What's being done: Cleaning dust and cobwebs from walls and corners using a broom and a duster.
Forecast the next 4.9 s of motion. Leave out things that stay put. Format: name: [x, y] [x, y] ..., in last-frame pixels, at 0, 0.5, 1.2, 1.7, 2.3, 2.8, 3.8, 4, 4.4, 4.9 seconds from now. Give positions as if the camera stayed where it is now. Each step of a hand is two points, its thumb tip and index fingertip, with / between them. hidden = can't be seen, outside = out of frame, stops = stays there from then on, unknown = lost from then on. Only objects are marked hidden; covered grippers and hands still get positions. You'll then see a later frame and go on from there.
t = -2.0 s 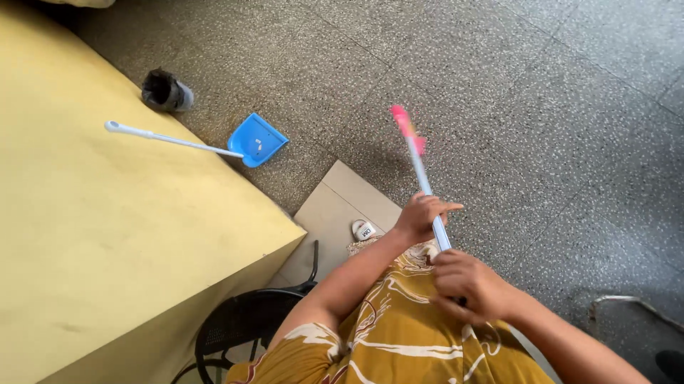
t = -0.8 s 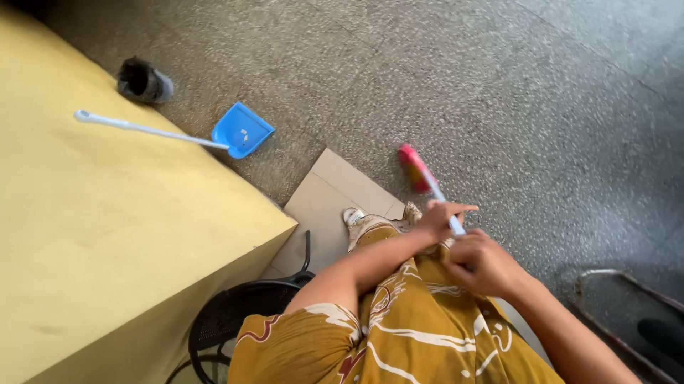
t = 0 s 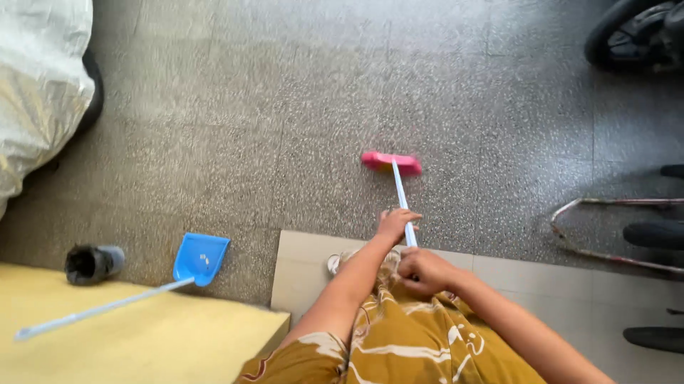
pink broom with pale blue handle: [402, 197] [501, 264] [470, 200] [452, 185] [484, 213] [504, 223] [484, 209] [487, 194] [476, 163] [534, 171]
left hand: [419, 229]/[420, 217] [497, 275]/[492, 270] [498, 256]/[494, 254] [449, 225]/[450, 228] [494, 263]/[510, 266] [496, 272]/[509, 282] [465, 270]/[476, 279] [444, 231]/[452, 239] [452, 211]/[457, 221] [492, 220]/[501, 228]
right hand: [403, 281]/[414, 279] [524, 276]/[542, 288] [547, 323]/[537, 322] [460, 258]/[455, 264] [523, 260]/[521, 276] [545, 359]/[539, 347] [495, 277]/[493, 268] [446, 188]/[449, 202] [467, 270]/[462, 262] [533, 220]/[520, 221]

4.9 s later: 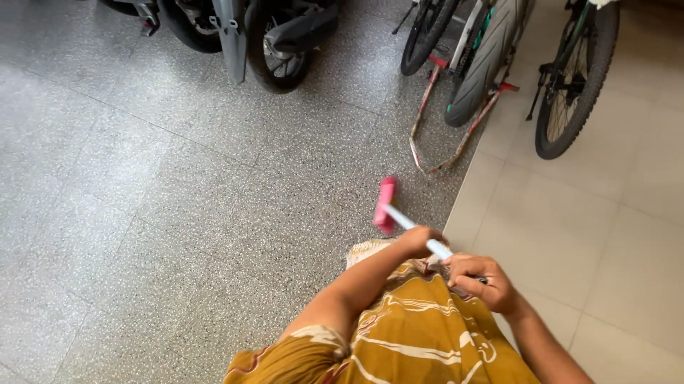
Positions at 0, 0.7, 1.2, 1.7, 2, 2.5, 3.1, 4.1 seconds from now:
pink broom with pale blue handle: [406, 223] [534, 186] [482, 188] [461, 122] [432, 111] [389, 102] [413, 68] [418, 72]
left hand: [439, 250]/[447, 244] [541, 224]/[564, 212] [515, 216]/[524, 206] [484, 154]/[493, 144] [475, 99]/[484, 90] [413, 76]/[415, 68] [417, 72]/[416, 65] [418, 73]/[419, 62]
right hand: [460, 280]/[457, 285] [565, 256]/[550, 251] [630, 227]/[620, 221] [559, 123]/[543, 125] outside outside outside outside

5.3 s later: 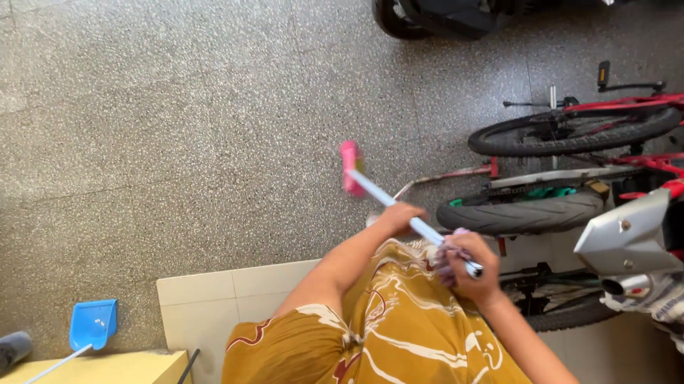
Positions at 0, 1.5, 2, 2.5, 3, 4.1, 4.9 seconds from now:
pink broom with pale blue handle: [385, 199] [377, 164] [488, 166] [431, 170] [648, 143] outside outside
purple fluffy duster: [449, 257] [416, 227] [564, 220] [542, 223] outside outside outside
left hand: [416, 225]/[426, 220] [397, 197]/[409, 195] [489, 207]/[513, 203] [448, 205]/[456, 206] [616, 191]/[607, 184] [651, 174]/[628, 169] outside
right hand: [452, 251]/[451, 246] [410, 219]/[419, 219] [487, 232]/[499, 239] [545, 215]/[538, 218] [621, 189]/[641, 188] outside outside

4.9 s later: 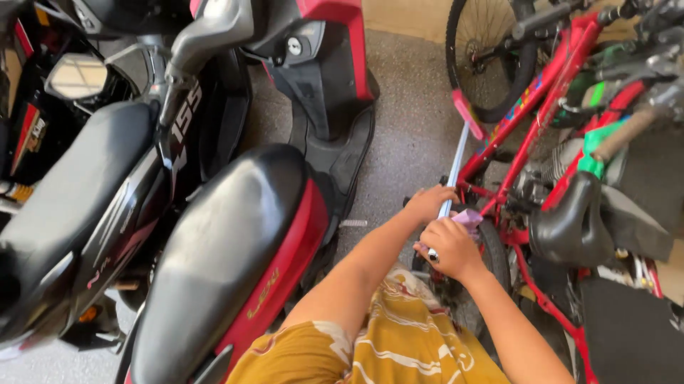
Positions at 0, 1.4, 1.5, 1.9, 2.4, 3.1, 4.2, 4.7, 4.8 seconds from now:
pink broom with pale blue handle: [453, 178] [438, 138] [440, 127] [404, 134] [391, 208] [401, 220] [375, 345] outside outside
purple fluffy duster: [463, 224] [486, 154] [463, 149] [429, 165] [468, 214] [456, 260] outside outside outside
left hand: [457, 216]/[453, 202] [468, 174]/[453, 175] [451, 169]/[445, 164] [419, 172]/[413, 166] [434, 218]/[423, 227] [432, 237]/[425, 239] [420, 320]/[416, 320] [386, 365]/[380, 360] [409, 356]/[404, 347]
right hand: [417, 247]/[427, 244] [452, 192]/[459, 181] [426, 182]/[438, 176] [414, 206]/[420, 194] [476, 250]/[480, 243] [447, 285]/[457, 289] outside [432, 360]/[440, 367] outside

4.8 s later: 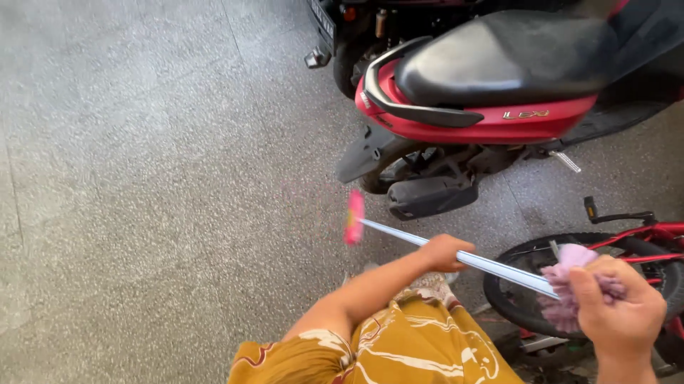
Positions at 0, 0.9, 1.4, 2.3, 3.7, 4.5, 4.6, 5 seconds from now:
pink broom with pale blue handle: [421, 242] [344, 193] [347, 187] [324, 213] [269, 240] [309, 366] [273, 334] [271, 353]
purple fluffy duster: [570, 286] [450, 84] [412, 75] [431, 197] [321, 265] [315, 290] [310, 291] [298, 334]
left hand: [468, 264]/[469, 256] [352, 194]/[352, 194] [359, 180]/[358, 186] [369, 207]/[365, 207] [316, 224]/[312, 230] [312, 308]/[308, 298] [284, 290]/[275, 281] [300, 290]/[307, 302]
right hand: [573, 265]/[572, 282] [445, 93]/[452, 78] [422, 80]/[422, 79] [434, 204]/[407, 165] [315, 258]/[316, 256] [292, 308]/[294, 306] [291, 312]/[290, 307] [337, 340]/[326, 333]

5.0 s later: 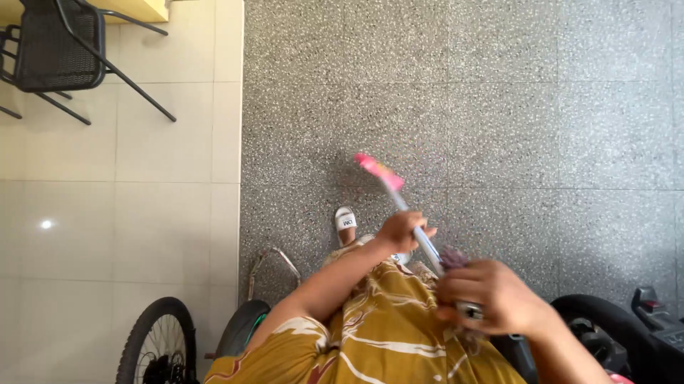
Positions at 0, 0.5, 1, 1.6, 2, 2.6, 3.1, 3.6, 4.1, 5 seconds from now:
pink broom with pale blue handle: [402, 206] [406, 207] [387, 196] [471, 173] [364, 210] [481, 167] [310, 220] [457, 168] [314, 192] [313, 155]
purple fluffy duster: [454, 273] [455, 290] [446, 269] [466, 219] [482, 263] [485, 247] [412, 251] [452, 239] [409, 192] [383, 144]
left hand: [434, 234]/[418, 236] [442, 224]/[451, 218] [431, 234]/[417, 232] [482, 204]/[470, 206] [414, 221]/[414, 223] [487, 195]/[494, 193] [354, 229]/[357, 224] [480, 201]/[489, 194] [369, 198]/[370, 186] [358, 156]/[356, 140]
right hand: [439, 315]/[449, 305] [438, 262]/[443, 258] [422, 286]/[433, 277] [446, 232]/[454, 231] [449, 245]/[449, 242] [456, 225]/[461, 219] [378, 237]/[378, 235] [429, 226]/[433, 220] [385, 178]/[381, 179] [372, 128]/[372, 129]

